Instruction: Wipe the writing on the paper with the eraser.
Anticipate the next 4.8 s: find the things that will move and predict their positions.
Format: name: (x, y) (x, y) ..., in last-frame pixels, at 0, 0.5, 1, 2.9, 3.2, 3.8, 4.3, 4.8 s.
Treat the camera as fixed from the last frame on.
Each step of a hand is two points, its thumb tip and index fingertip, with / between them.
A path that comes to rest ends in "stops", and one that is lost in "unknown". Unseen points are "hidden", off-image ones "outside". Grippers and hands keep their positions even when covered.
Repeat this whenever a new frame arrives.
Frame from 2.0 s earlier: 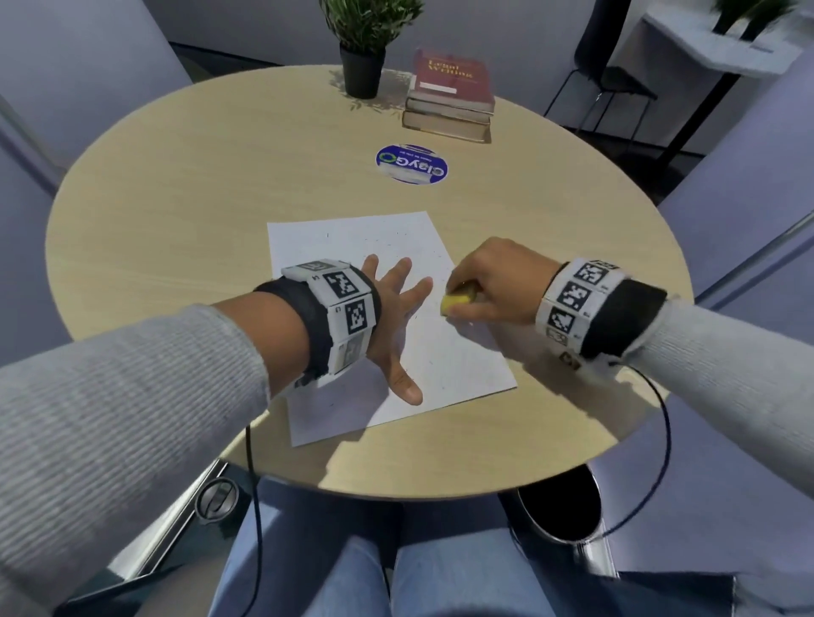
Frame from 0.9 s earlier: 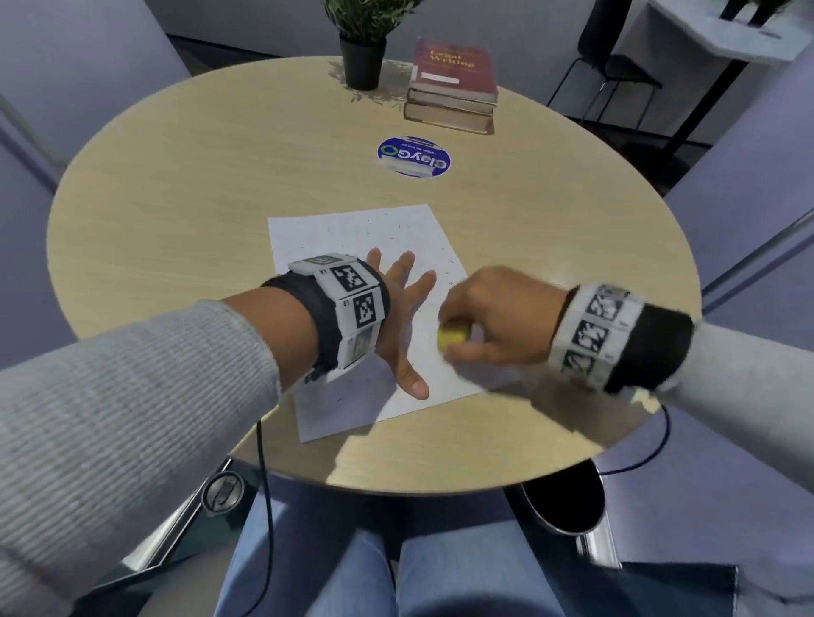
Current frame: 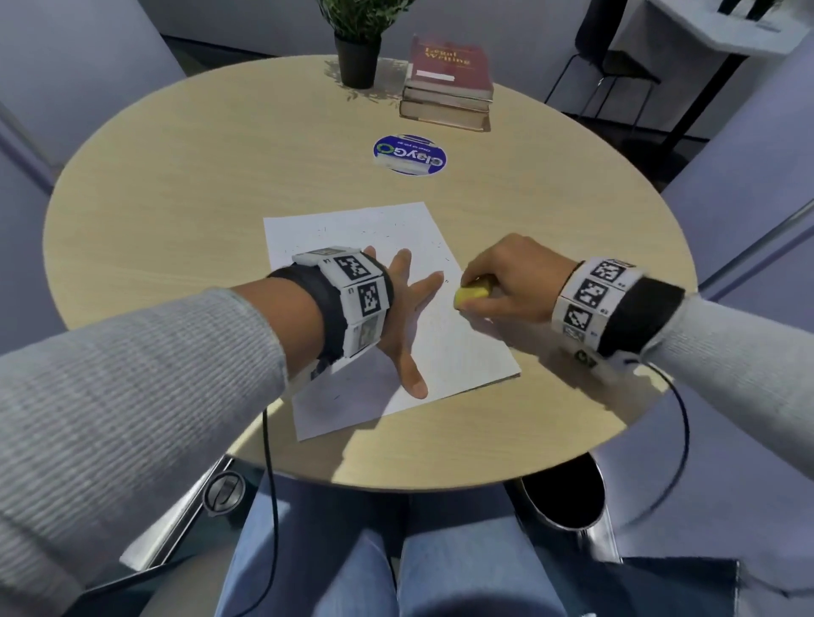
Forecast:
yellow eraser: (471, 295) (456, 358) (479, 296) (481, 309) (460, 372) (477, 353) (496, 300) (488, 333)
right hand: (457, 301)/(463, 294) (443, 367)/(454, 361) (466, 302)/(474, 295) (464, 322)/(471, 309) (449, 386)/(450, 371) (461, 360)/(469, 350) (486, 306)/(481, 294) (471, 344)/(476, 335)

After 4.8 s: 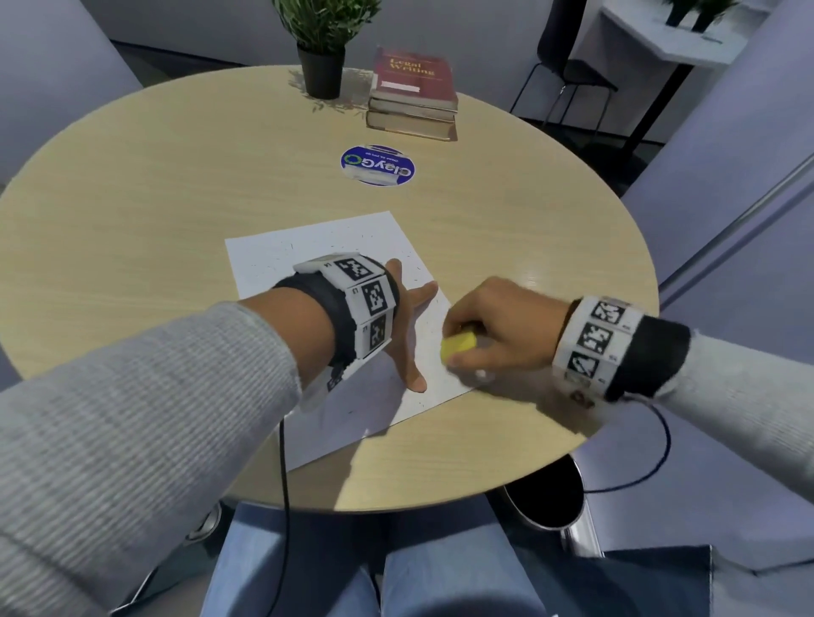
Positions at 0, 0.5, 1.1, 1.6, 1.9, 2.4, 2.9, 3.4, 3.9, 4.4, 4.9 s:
yellow eraser: (459, 343) (467, 327) (466, 331) (467, 346) (446, 375) (458, 354) (464, 359) (465, 369) (486, 368) (513, 348) (461, 370)
white sheet of paper: (350, 324) (350, 323) (351, 322) (351, 313) (350, 313) (350, 312) (349, 311) (349, 311) (349, 312) (339, 336) (338, 340)
left hand: (421, 387)/(427, 284) (425, 386)/(433, 277) (426, 388)/(431, 280) (414, 393)/(440, 282) (414, 404)/(440, 299) (415, 403)/(442, 296) (415, 403)/(442, 297) (416, 401)/(439, 296) (419, 409)/(438, 300) (477, 391)/(450, 295) (443, 399)/(468, 313)
right hand: (443, 356)/(448, 346) (450, 339)/(459, 331) (452, 343)/(457, 334) (454, 356)/(451, 338) (432, 384)/(434, 366) (442, 358)/(456, 349) (450, 365)/(464, 356) (450, 377)/(463, 364) (467, 373)/(481, 370) (496, 349)/(505, 336) (451, 370)/(468, 357)

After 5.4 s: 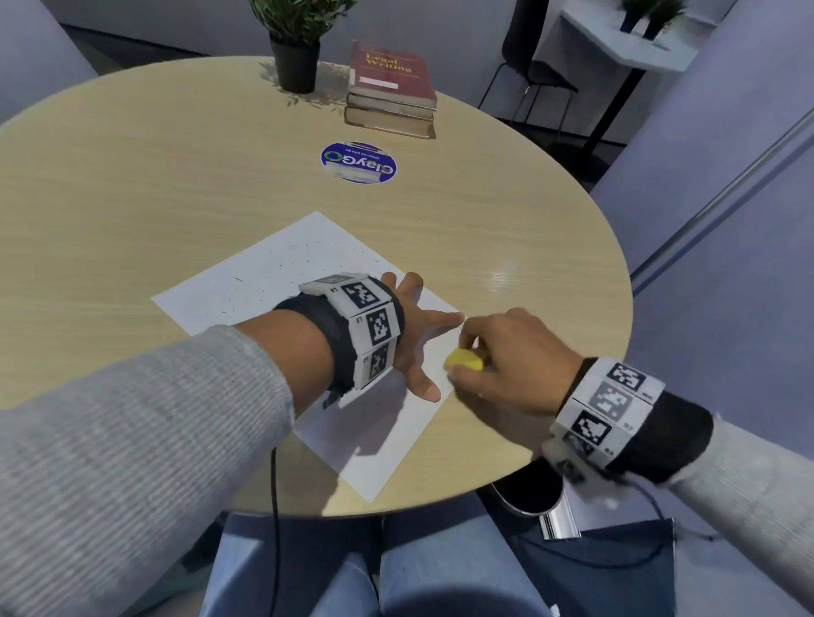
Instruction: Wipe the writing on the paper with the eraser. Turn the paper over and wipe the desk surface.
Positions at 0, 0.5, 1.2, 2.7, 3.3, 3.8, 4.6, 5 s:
yellow eraser: (464, 360) (461, 347) (499, 303) (584, 307) stops
left hand: (441, 398)/(460, 313) (439, 399)/(459, 318) (427, 388)/(424, 291) (255, 551)/(229, 460) (285, 440)/(84, 426) (335, 481)/(98, 424) (322, 492)/(102, 419) (321, 490)/(108, 420)
right hand: (451, 363)/(467, 356) (450, 350)/(462, 345) (480, 304)/(495, 302) (336, 557)/(371, 445) outside/(212, 445) (374, 476)/(375, 353) (398, 437)/(427, 331) (419, 403)/(448, 325)

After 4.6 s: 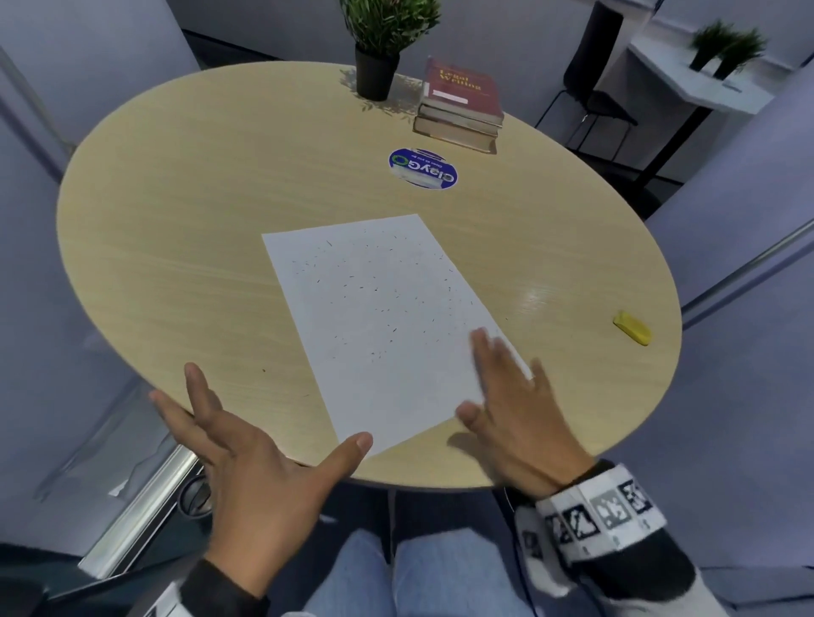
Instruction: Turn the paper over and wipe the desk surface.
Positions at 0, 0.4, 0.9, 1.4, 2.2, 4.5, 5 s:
white sheet of paper: (387, 318) (384, 319) (387, 321) (386, 323) (394, 322) (398, 361) (398, 360)
left hand: (376, 455)/(194, 359) (374, 453)/(196, 362) (382, 444)/(199, 366) (377, 450)/(201, 359) (361, 562)/(340, 442) (317, 483)/(336, 451) (342, 521)/(351, 435)
right hand: (447, 419)/(479, 328) (467, 392)/(498, 327) (470, 402)/(498, 331) (426, 476)/(436, 370) (286, 441)/(273, 358) (343, 418)/(357, 347) (484, 379)/(489, 319)

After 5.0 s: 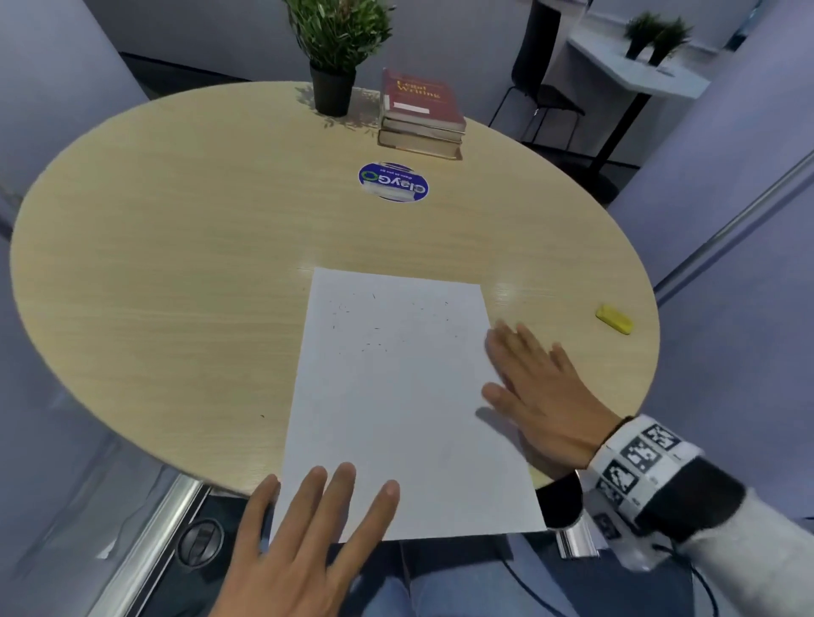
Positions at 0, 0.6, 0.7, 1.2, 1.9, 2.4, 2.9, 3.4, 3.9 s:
white sheet of paper: (401, 388) (397, 404) (405, 414) (404, 427) (399, 431) (398, 426) (405, 429) (409, 426) (413, 426)
left hand: (363, 559)/(362, 470) outside/(371, 513) (355, 598)/(368, 522) (371, 562)/(377, 495) (407, 590)/(387, 521) (403, 580)/(387, 526) (424, 605)/(391, 525) (430, 593)/(392, 520) (426, 581)/(389, 516)
right hand: (489, 396)/(482, 331) (310, 564)/(272, 444) (296, 576)/(251, 473) (303, 497)/(267, 428) (318, 402)/(319, 316) (401, 482)/(371, 382) (469, 428)/(453, 344) (491, 367)/(483, 298) (434, 406)/(418, 324)

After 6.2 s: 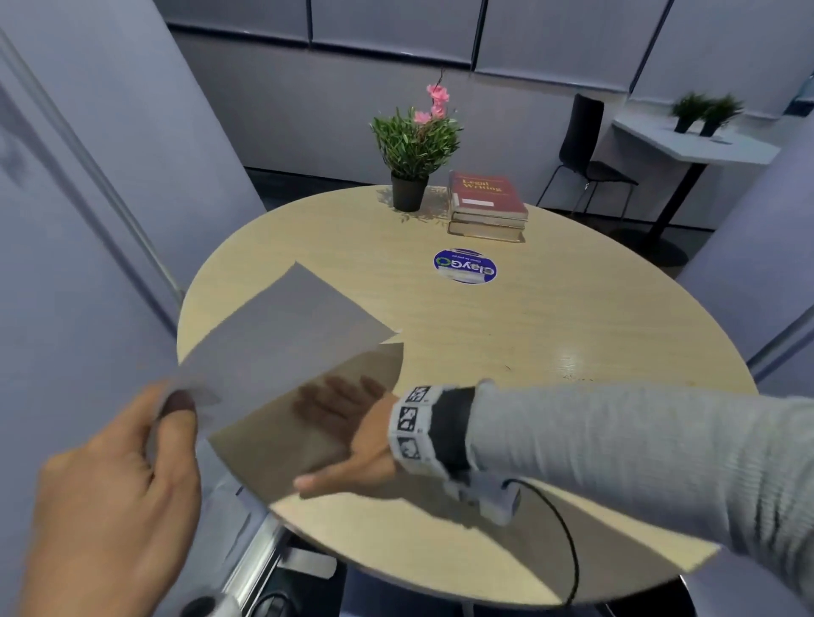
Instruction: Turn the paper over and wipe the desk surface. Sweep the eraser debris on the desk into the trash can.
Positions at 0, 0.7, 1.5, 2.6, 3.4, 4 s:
yellow eraser: (709, 396) (709, 396) (709, 396) (709, 396) (706, 351) (738, 333)
white sheet of paper: (280, 343) (263, 379) (347, 398) (356, 400) stops
left hand: (309, 415)/(322, 414) (276, 454)/(314, 428) (380, 475)/(350, 496) (577, 375)/(514, 315) (589, 344)/(547, 299) (682, 477)/(639, 401)
right hand: (297, 482)/(301, 401) (346, 441)/(366, 364) (417, 424)/(433, 354) (656, 392)/(639, 356) (699, 362)/(682, 336) (761, 426)/(716, 385)

